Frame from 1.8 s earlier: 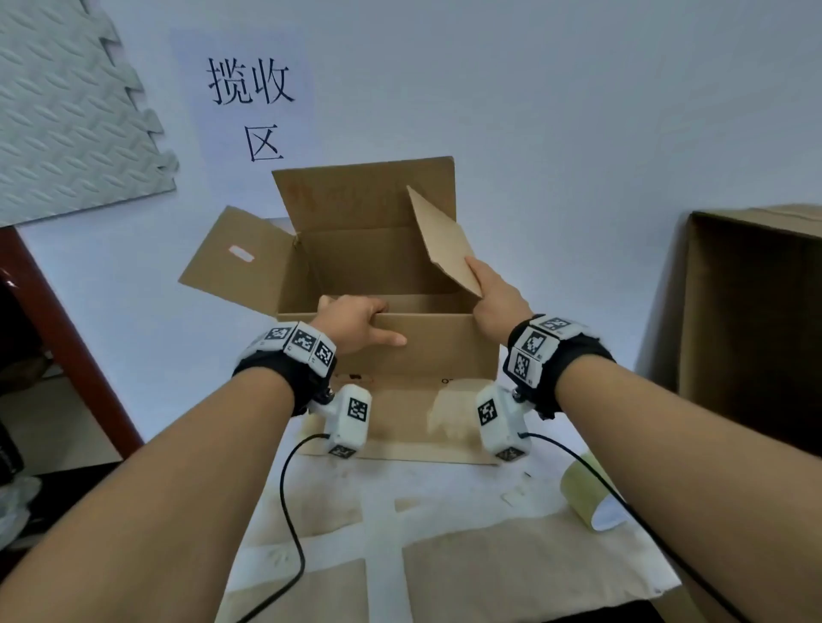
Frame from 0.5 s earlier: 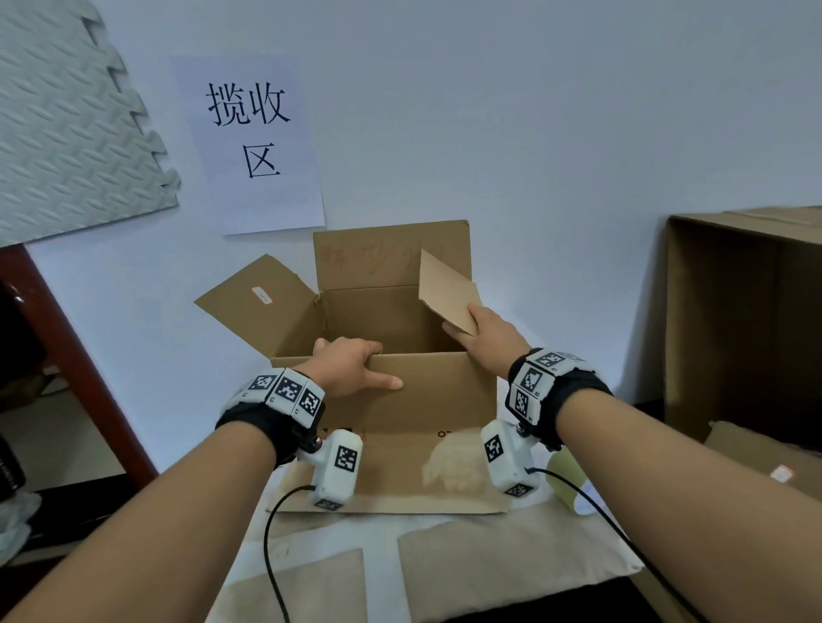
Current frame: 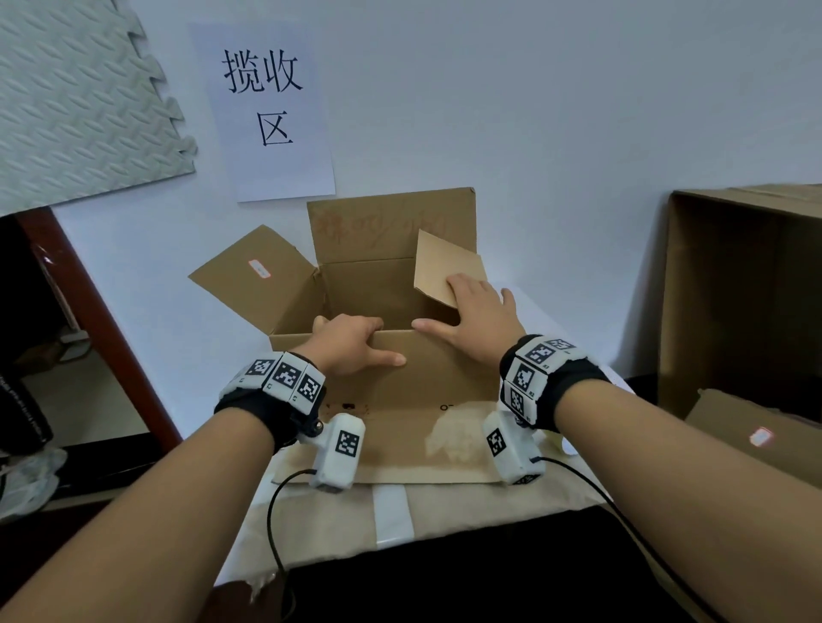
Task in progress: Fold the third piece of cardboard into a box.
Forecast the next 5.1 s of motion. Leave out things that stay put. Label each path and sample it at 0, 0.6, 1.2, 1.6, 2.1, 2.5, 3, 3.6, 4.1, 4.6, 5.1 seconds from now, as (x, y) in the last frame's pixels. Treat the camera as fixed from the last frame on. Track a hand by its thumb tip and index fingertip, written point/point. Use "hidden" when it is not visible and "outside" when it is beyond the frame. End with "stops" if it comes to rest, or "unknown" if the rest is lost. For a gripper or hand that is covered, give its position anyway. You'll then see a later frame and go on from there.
left hand: (408, 354)/(381, 347) (407, 351)/(372, 347) (315, 290)/(316, 270) (264, 287)/(219, 270) (321, 290)/(324, 273) (335, 315)/(348, 308) (341, 320)/(335, 353) (335, 322)/(327, 349) (273, 329)/(302, 331) (257, 316)/(291, 316) (276, 313)/(286, 327)
right hand: (415, 318)/(446, 278) (402, 344)/(430, 334) (415, 356)/(429, 335) (412, 354)/(428, 333) (412, 354)/(427, 331) (412, 354)/(426, 330) (411, 355)/(425, 326) (451, 330)/(461, 310) (520, 355)/(478, 316) (475, 311)/(477, 309) (474, 291)/(494, 289)

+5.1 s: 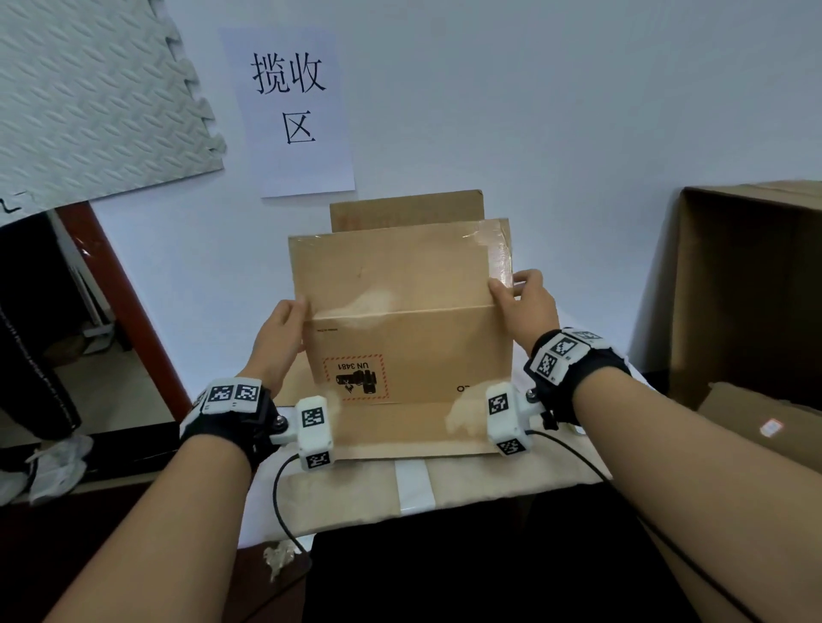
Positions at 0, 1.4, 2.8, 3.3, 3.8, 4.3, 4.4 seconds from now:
left hand: (307, 297)/(315, 311) (376, 298)/(381, 290) (366, 303)/(373, 289) (365, 303)/(373, 289) (368, 298)/(370, 286) (355, 285)/(339, 277) (352, 285)/(338, 277)
right hand: (493, 279)/(511, 278) (470, 248)/(468, 253) (439, 212)/(450, 199) (443, 189)/(450, 196) (458, 256)/(461, 265) (459, 278)/(468, 269) (459, 278)/(469, 269)

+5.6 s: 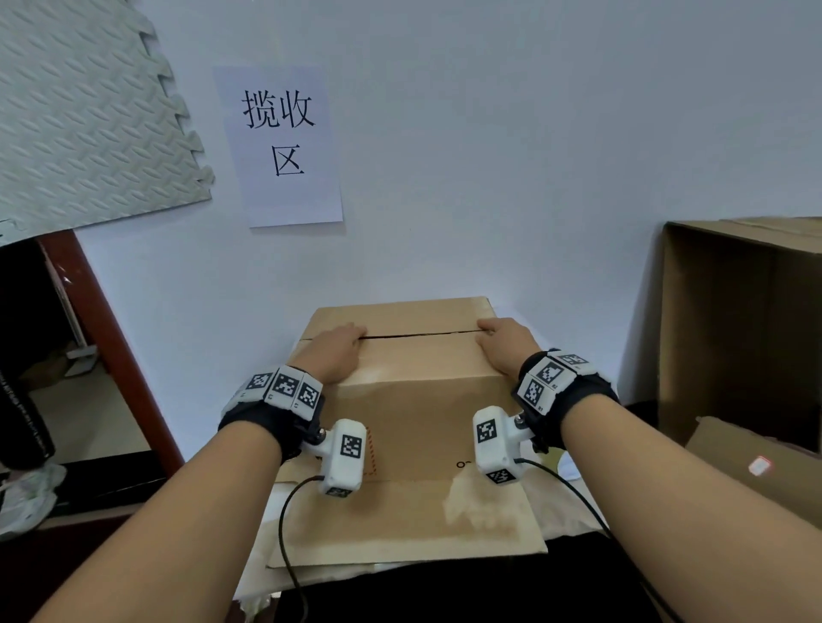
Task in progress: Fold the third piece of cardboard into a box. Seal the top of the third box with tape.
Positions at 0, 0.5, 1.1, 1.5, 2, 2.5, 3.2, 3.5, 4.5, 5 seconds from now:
yellowish tape roll: (569, 465) (569, 465) (569, 465) (569, 465) (569, 465) (554, 447) hidden hidden (454, 304) (443, 303)
left hand: (349, 337)/(358, 335) (353, 338)/(364, 331) (376, 335)/(381, 331) (395, 334)/(401, 332) stops
right hand: (487, 335)/(479, 334) (474, 332)/(457, 324) (461, 333)/(454, 333) (459, 336)/(455, 330) (530, 387)/(554, 403) (524, 427)/(538, 421) (554, 449)/(557, 447) (578, 451)/(579, 454) (471, 283)/(460, 270) (447, 316)/(438, 291)

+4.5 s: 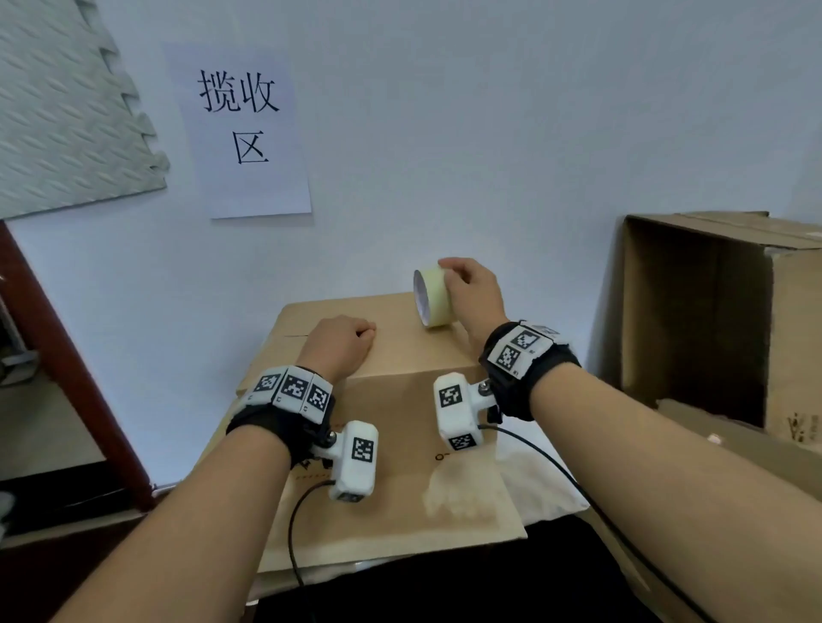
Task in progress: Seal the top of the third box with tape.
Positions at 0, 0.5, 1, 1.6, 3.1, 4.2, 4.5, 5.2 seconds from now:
brown cardboard box: (372, 396) (375, 398) (391, 397) (391, 397) (391, 397) (385, 396) (385, 396) (398, 393)
yellowish tape roll: (433, 297) (422, 298) (433, 295) (437, 290) (441, 293) (509, 293) (502, 305) (528, 300)
left hand: (370, 327)/(374, 326) (373, 333)/(377, 325) (421, 290)/(423, 279) (419, 280)/(419, 279) (424, 271)/(429, 276) (311, 332)/(295, 323) (312, 334)/(295, 324) (328, 327)/(313, 318)
right hand: (449, 275)/(438, 262) (426, 309)/(417, 284) (429, 307)/(420, 284) (430, 303)/(423, 277) (428, 285)/(428, 286) (502, 296)/(515, 272) (483, 325)/(498, 288) (507, 320)/(519, 278)

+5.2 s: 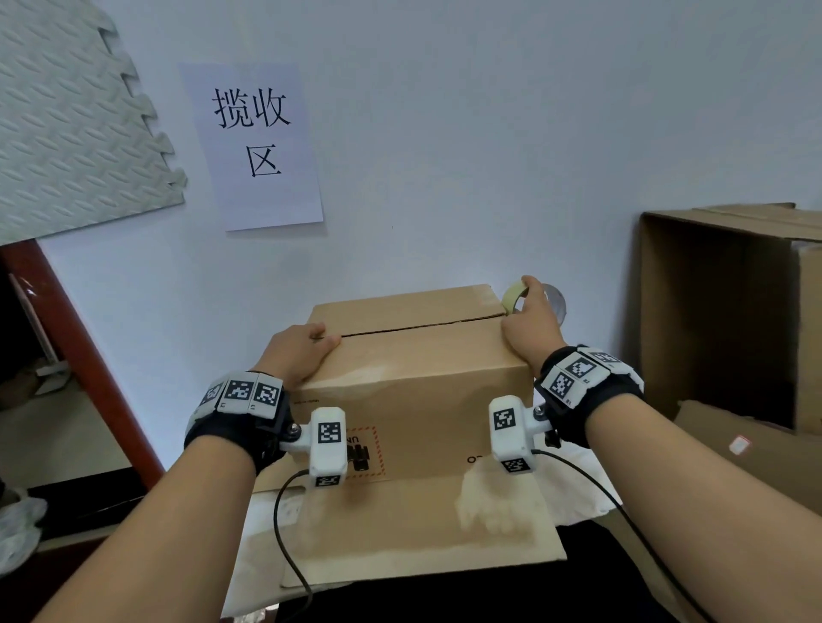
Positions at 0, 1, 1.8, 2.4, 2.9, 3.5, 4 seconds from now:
yellowish tape roll: (533, 304) (465, 281) (391, 319) (390, 321) (387, 322) (384, 321) (373, 320)
left hand: (338, 335)/(323, 325) (351, 336)/(352, 331) (351, 336)/(353, 337) (340, 282)/(345, 303) (358, 303)/(352, 312) (352, 315)/(351, 314) (338, 321)/(339, 321)
right hand: (516, 323)/(527, 280) (484, 255)/(465, 252) (366, 297)/(362, 296) (357, 301)/(359, 308) (363, 295)/(365, 303) (364, 299)/(364, 298) (353, 285)/(364, 301)

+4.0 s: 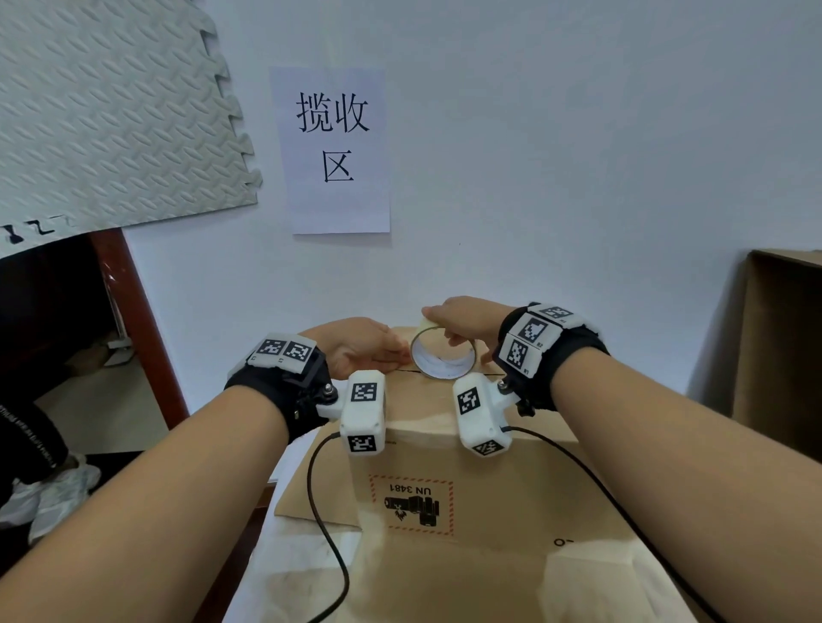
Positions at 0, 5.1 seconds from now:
yellowish tape roll: (443, 349) (405, 345)
left hand: (405, 346)/(407, 347) (360, 405)/(371, 404)
right hand: (426, 309)/(434, 326) (421, 348)/(425, 341)

